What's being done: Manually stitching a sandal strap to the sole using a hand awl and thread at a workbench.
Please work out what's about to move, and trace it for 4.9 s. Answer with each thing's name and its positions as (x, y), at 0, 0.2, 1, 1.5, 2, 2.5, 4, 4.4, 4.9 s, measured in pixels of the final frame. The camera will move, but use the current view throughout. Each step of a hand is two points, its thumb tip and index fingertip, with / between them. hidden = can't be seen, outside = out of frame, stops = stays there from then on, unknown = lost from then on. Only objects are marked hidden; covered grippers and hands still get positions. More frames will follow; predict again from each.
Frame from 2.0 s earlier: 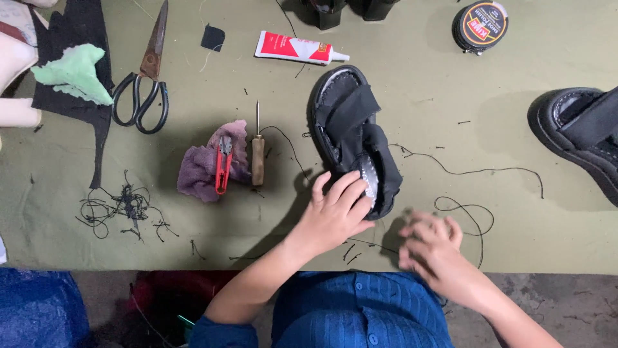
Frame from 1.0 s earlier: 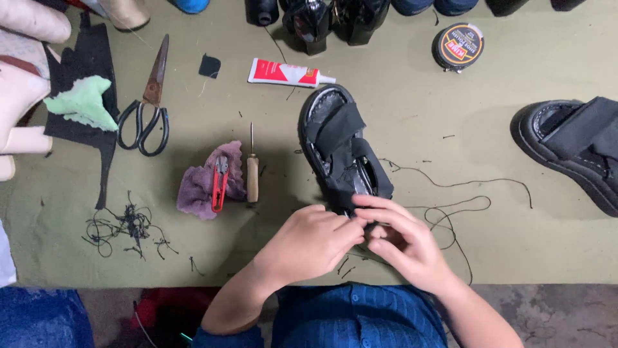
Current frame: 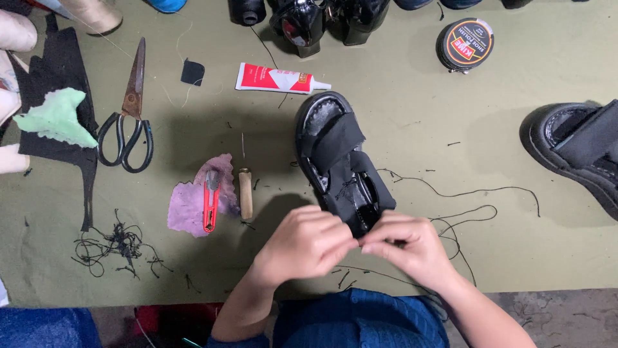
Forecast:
left hand: (351, 239)/(345, 247) (340, 203)/(343, 206) (359, 218)/(358, 221) (356, 230)/(368, 230) (353, 216)/(335, 178) (350, 215)/(338, 176) (375, 233)/(357, 188) (375, 245)/(354, 192) (337, 182)/(353, 174)
right hand: (362, 246)/(361, 246) (373, 209)/(371, 201) (380, 237)/(373, 223) (366, 250)/(361, 229) (369, 197)/(370, 200) (365, 198)/(370, 204) (360, 196)/(364, 193) (364, 196)/(366, 190) (360, 194)/(366, 179)

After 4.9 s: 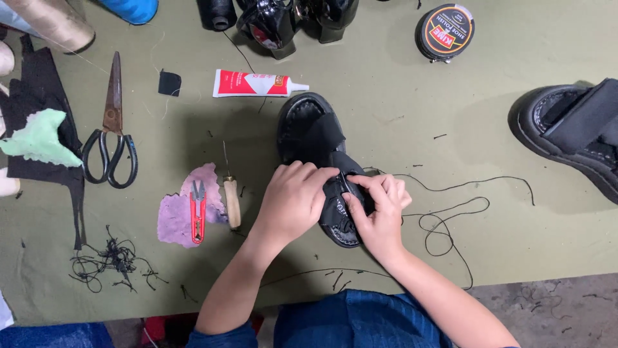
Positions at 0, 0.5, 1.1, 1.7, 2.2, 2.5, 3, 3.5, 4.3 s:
long black stitching thread: (442, 220) (438, 217) (441, 215) (441, 215) (441, 215) (453, 198) (429, 198) (447, 198) (430, 205)
left hand: (318, 184)/(335, 174) (314, 187)/(332, 175) (353, 224)/(340, 188) (357, 231)/(333, 203) (353, 233)/(335, 203) (366, 234)/(342, 188) (362, 233)/(341, 186) stops
right hand: (344, 194)/(350, 178) (341, 193)/(349, 179) (341, 199)/(370, 162) (353, 229)/(348, 201) (392, 178)/(391, 157) (389, 174)/(395, 176) (451, 143)/(450, 142) (375, 185)/(396, 192) (396, 163)/(386, 186)

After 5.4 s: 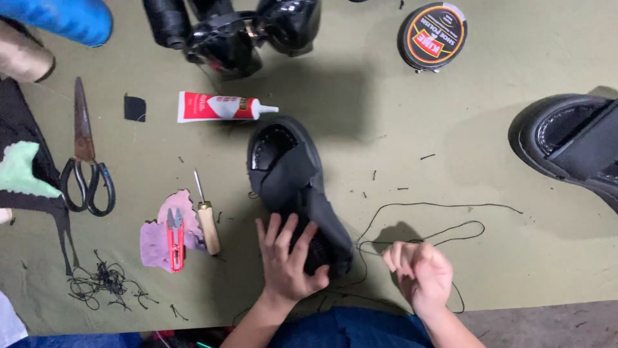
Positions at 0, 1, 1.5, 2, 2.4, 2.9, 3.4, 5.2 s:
black strap sandal: (297, 191) (292, 196) (294, 196) (290, 206) (294, 216) (295, 221) (298, 216) (296, 216)
left hand: (327, 269)/(314, 226) (317, 278)/(303, 239) (316, 275)/(307, 232) (313, 265)/(304, 234) (313, 280)/(294, 241) (312, 284)/(294, 245) (311, 285)/(294, 245) outside
right hand: (418, 259)/(416, 272) (360, 248)/(367, 252) (505, 242)/(497, 239) (583, 258)/(601, 247) (329, 213)/(331, 208) (330, 215)/(328, 217) (349, 200)/(348, 219) (336, 217)/(328, 214)

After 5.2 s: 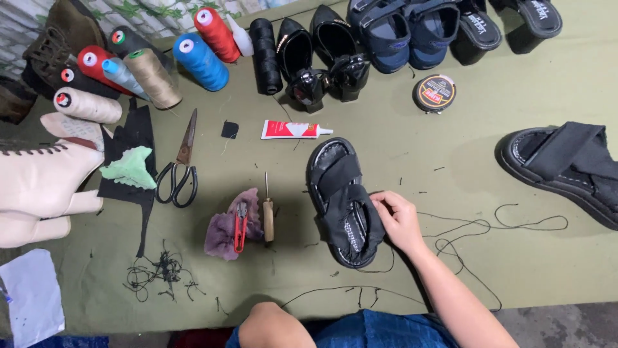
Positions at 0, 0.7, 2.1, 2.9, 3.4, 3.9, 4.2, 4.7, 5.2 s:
black strap sandal: (344, 201) (341, 193) (324, 204) (312, 206) (311, 206) (317, 205) (319, 204) (329, 206) (329, 205)
wooden-handled awl: (268, 213) (268, 213) (268, 213) (268, 213) (268, 213) (268, 213) (268, 213) (268, 213) (277, 233)
left hand: outside/(289, 297) (367, 240)/(334, 213) (311, 245)/(301, 212) (311, 242)/(298, 211) (311, 230)/(301, 210) (313, 241)/(305, 209) (313, 242)/(307, 211) (283, 227)/(277, 207) (275, 240)/(274, 214)
right hand: (376, 201)/(369, 200) (382, 200)/(372, 195) (332, 236)/(337, 194) (330, 216)/(314, 184) (312, 236)/(325, 184) (327, 221)/(331, 191) (330, 218)/(332, 195) (340, 230)/(347, 200) (342, 228)/(350, 200)

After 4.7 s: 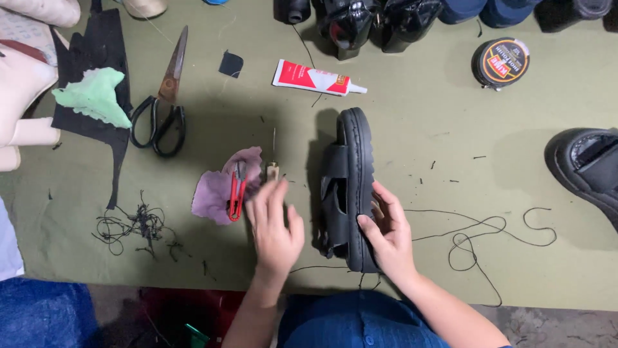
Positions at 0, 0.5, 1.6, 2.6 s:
wooden-handled awl: (273, 174) (282, 209) (327, 238) (328, 255)
left hand: (292, 206)/(289, 182) (282, 221)/(283, 190) (316, 249)/(325, 229) (319, 249)/(336, 234)

